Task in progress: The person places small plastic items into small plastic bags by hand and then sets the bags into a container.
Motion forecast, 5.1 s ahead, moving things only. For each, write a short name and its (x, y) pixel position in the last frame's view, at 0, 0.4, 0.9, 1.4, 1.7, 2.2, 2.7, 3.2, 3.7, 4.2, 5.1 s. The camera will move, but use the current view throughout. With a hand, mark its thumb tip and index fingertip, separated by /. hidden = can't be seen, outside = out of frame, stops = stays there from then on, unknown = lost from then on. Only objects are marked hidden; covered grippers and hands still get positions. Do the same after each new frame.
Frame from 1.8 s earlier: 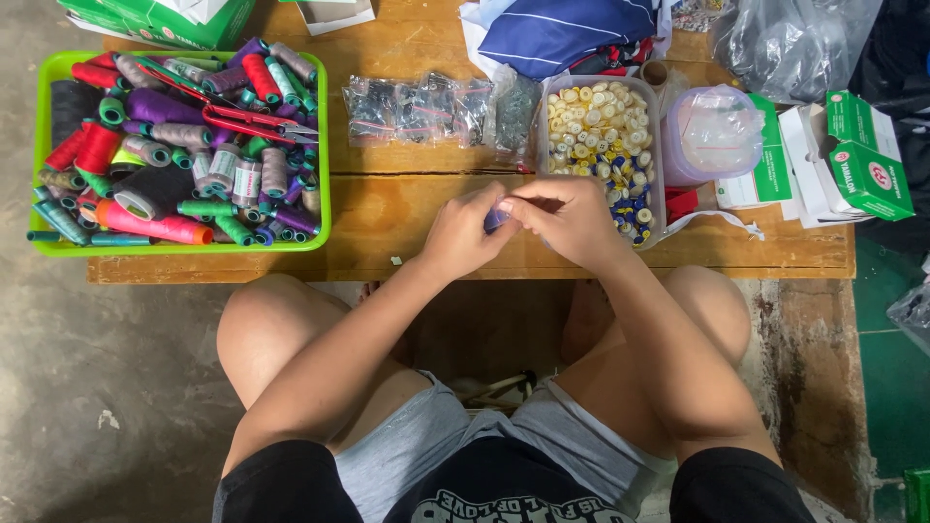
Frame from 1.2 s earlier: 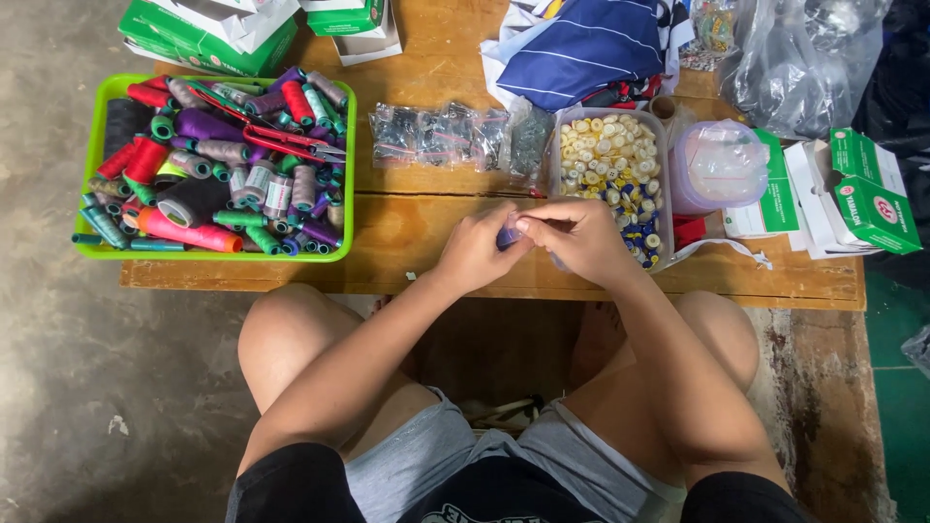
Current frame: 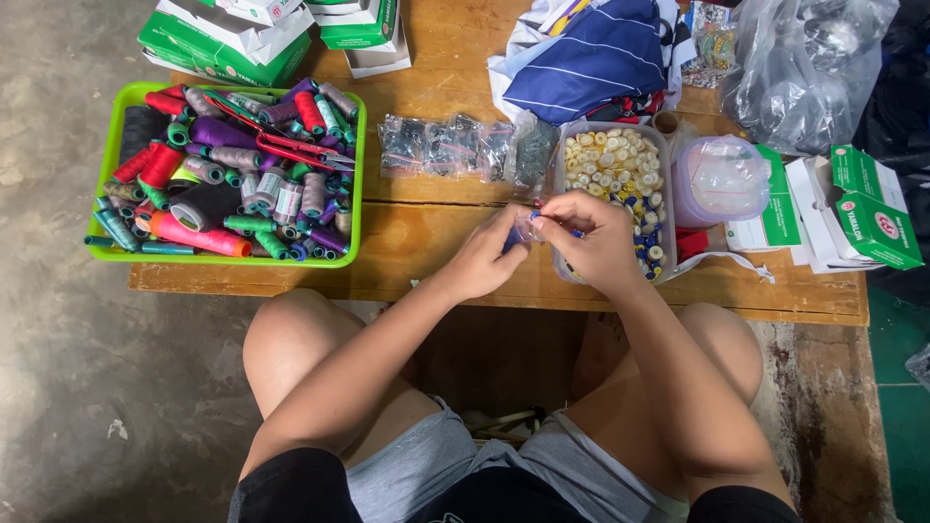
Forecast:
small clear bag of blue buttons: (517, 235) (509, 227) (528, 217) (538, 201) (537, 201) (538, 204) (538, 204) (525, 209) (524, 216) (528, 216) (517, 231)
left hand: (526, 249)/(532, 225) (535, 243)/(533, 194) (532, 224)/(532, 210) (524, 213)/(525, 201) (526, 215)/(528, 200) (524, 213)/(525, 196) (521, 213)/(525, 198) (525, 220)/(519, 209) (532, 218)/(529, 211) (526, 219)/(526, 211) (541, 248)/(530, 208)
right hand: (539, 221)/(541, 210) (527, 224)/(526, 214) (551, 203)/(544, 204) (573, 188)/(561, 194) (556, 201)/(558, 191) (561, 199)/(558, 197) (560, 200)/(560, 192) (553, 202)/(550, 201) (547, 209)/(545, 209) (552, 205)/(555, 201) (518, 229)/(516, 221)

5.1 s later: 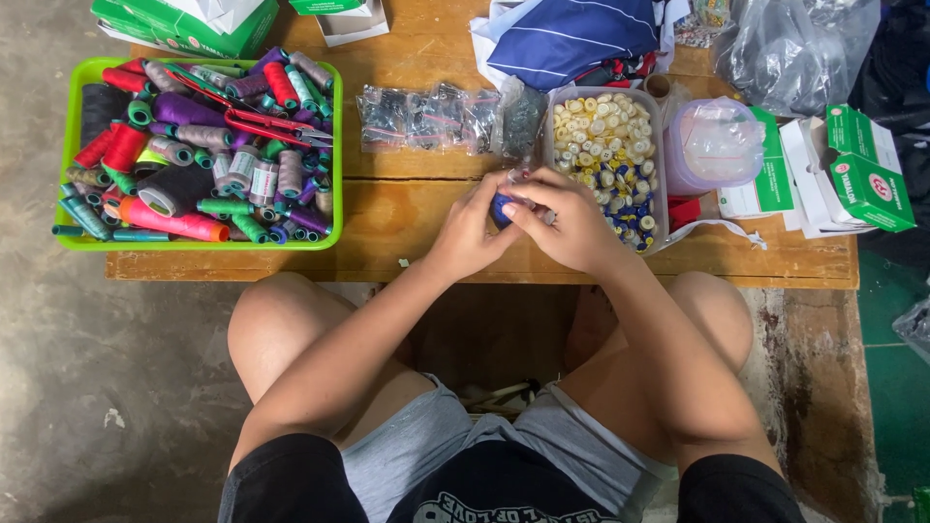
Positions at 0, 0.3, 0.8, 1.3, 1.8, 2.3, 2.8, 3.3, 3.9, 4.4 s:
small clear bag of blue buttons: (506, 205) (516, 215) (521, 221) (520, 221) stops
left hand: (531, 222)/(519, 180) (545, 232)/(530, 186) (540, 232)/(530, 202) stops
right hand: (506, 203)/(505, 194) (531, 196)/(523, 203) (615, 174)/(612, 178) (573, 234)/(566, 213) (614, 214)/(614, 197) (566, 210)/(565, 201) (562, 211)/(559, 209) (575, 201)/(574, 198) (557, 208)/(552, 209) (562, 208)/(553, 210)

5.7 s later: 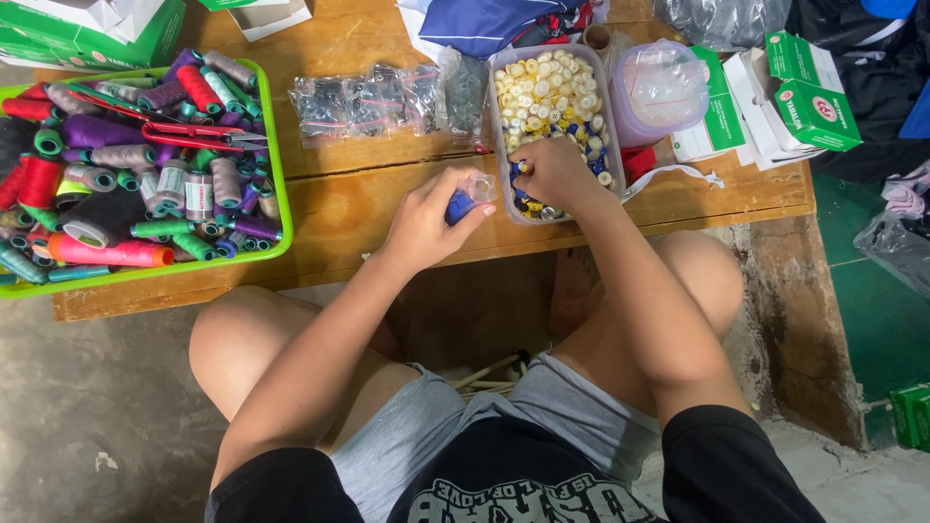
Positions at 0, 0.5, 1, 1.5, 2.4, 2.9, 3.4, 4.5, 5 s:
small clear bag of blue buttons: (466, 199) (466, 200) (467, 201) (467, 201) (472, 206) (471, 207) (472, 205) (450, 184) (449, 180)
small bunch of blue buttons: hidden hidden (519, 174) (528, 161) (542, 142) (548, 137) (547, 124) (478, 132) (481, 136)
left hand: (487, 207)/(476, 179) (488, 208)/(477, 180) (488, 209)/(477, 182) (486, 210)/(477, 181) (492, 215)/(482, 186) (491, 215)/(482, 186) (491, 214)/(482, 184) (481, 186)/(462, 162) (474, 184)/(452, 161)
right hand: (518, 180)/(514, 166) (517, 173)/(508, 157) (518, 178)/(513, 174) (525, 170)/(520, 162) (539, 145)/(529, 131) (541, 145)/(530, 129) (536, 130)/(530, 114) (473, 127)/(458, 115) (478, 140)/(476, 111)

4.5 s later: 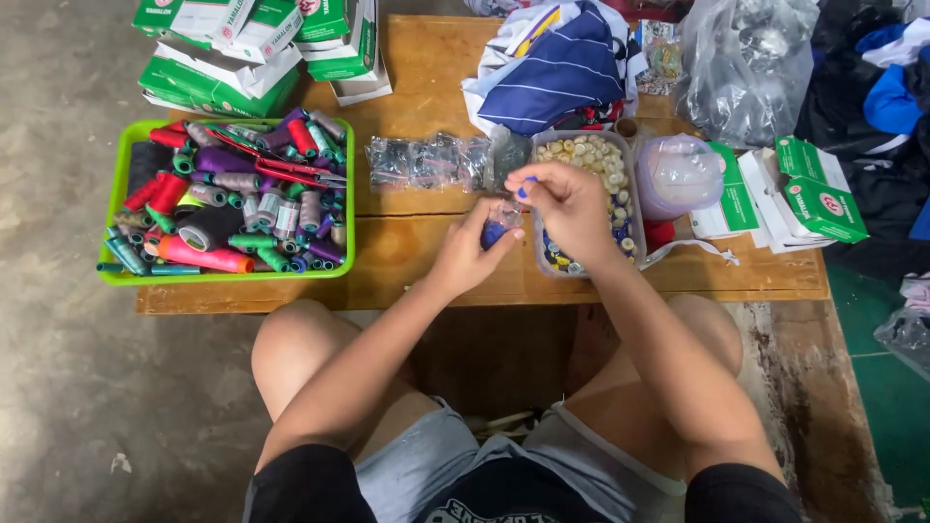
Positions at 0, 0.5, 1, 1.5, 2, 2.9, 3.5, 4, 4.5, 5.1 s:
small clear bag of blue buttons: (497, 227) (495, 225) (496, 226) (496, 228) (490, 232) (510, 226) (511, 229) (499, 229) (504, 246) (524, 266)
small bunch of blue buttons: (526, 187) (528, 192) (527, 207) (517, 205) hidden hidden hidden hidden hidden hidden
left hand: (522, 231)/(509, 211) (516, 230)/(499, 210) (517, 232)/(507, 216) (520, 232)/(503, 221) (515, 232)/(501, 223) (521, 234)/(516, 226) (510, 219)/(513, 226) (526, 240)/(519, 214) (527, 252)/(512, 232) (545, 274)/(532, 256)
right hand: (522, 184)/(512, 173) (525, 194)/(525, 172) (522, 209)/(521, 202) (517, 208)/(517, 198) (504, 231)/(500, 231) (517, 215)/(514, 210) (520, 210)/(511, 205) (513, 220)/(506, 219) (513, 224)/(516, 241) (582, 223)/(575, 211)

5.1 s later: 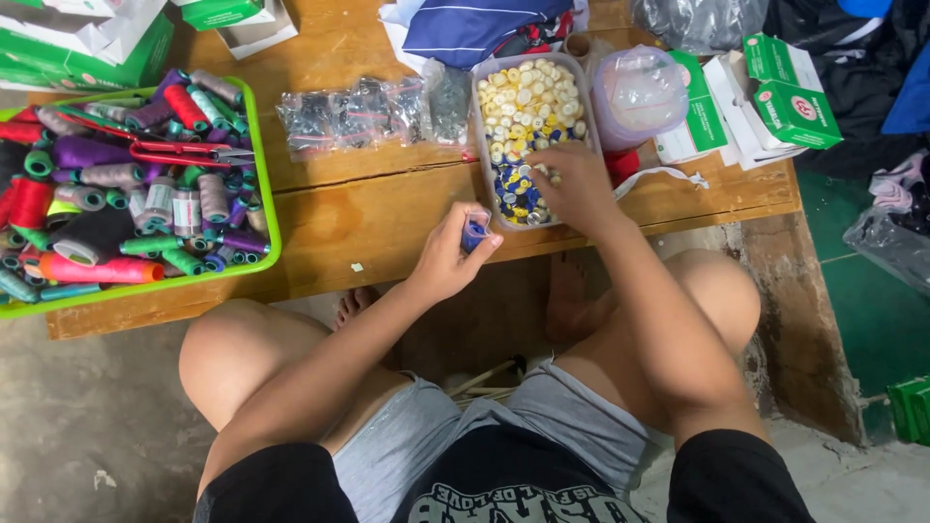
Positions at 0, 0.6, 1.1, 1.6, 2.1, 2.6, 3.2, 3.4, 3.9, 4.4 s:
right hand: (535, 170)/(526, 158) (503, 140)/(503, 134) (537, 136)/(527, 129) (533, 150)/(530, 141) (559, 134)/(554, 106) (512, 159)/(515, 159) (513, 159)/(502, 160) (511, 172)/(504, 170) (503, 172)/(501, 155) (508, 155)/(502, 146)

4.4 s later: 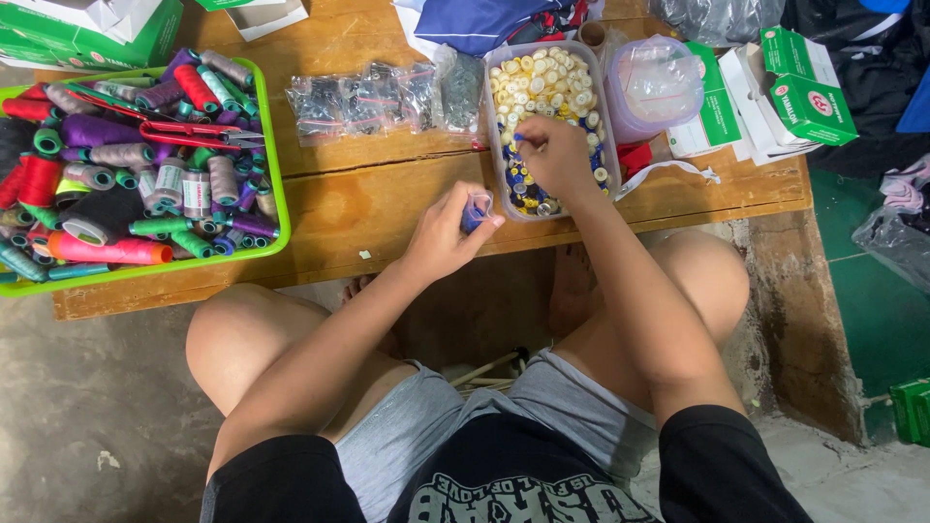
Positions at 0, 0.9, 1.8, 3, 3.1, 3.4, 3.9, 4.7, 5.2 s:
small bunch of blue buttons: (519, 138) hidden hidden (535, 143) (529, 150) (522, 155) (519, 150) (535, 154) (485, 195)
right hand: (519, 143)/(513, 134) (511, 151)/(507, 146) (512, 138)/(517, 135) (520, 145)/(512, 151) (516, 148)/(505, 151) (508, 154)/(503, 148) (506, 148)/(506, 152) (536, 149)/(537, 153) (489, 189)/(482, 184)

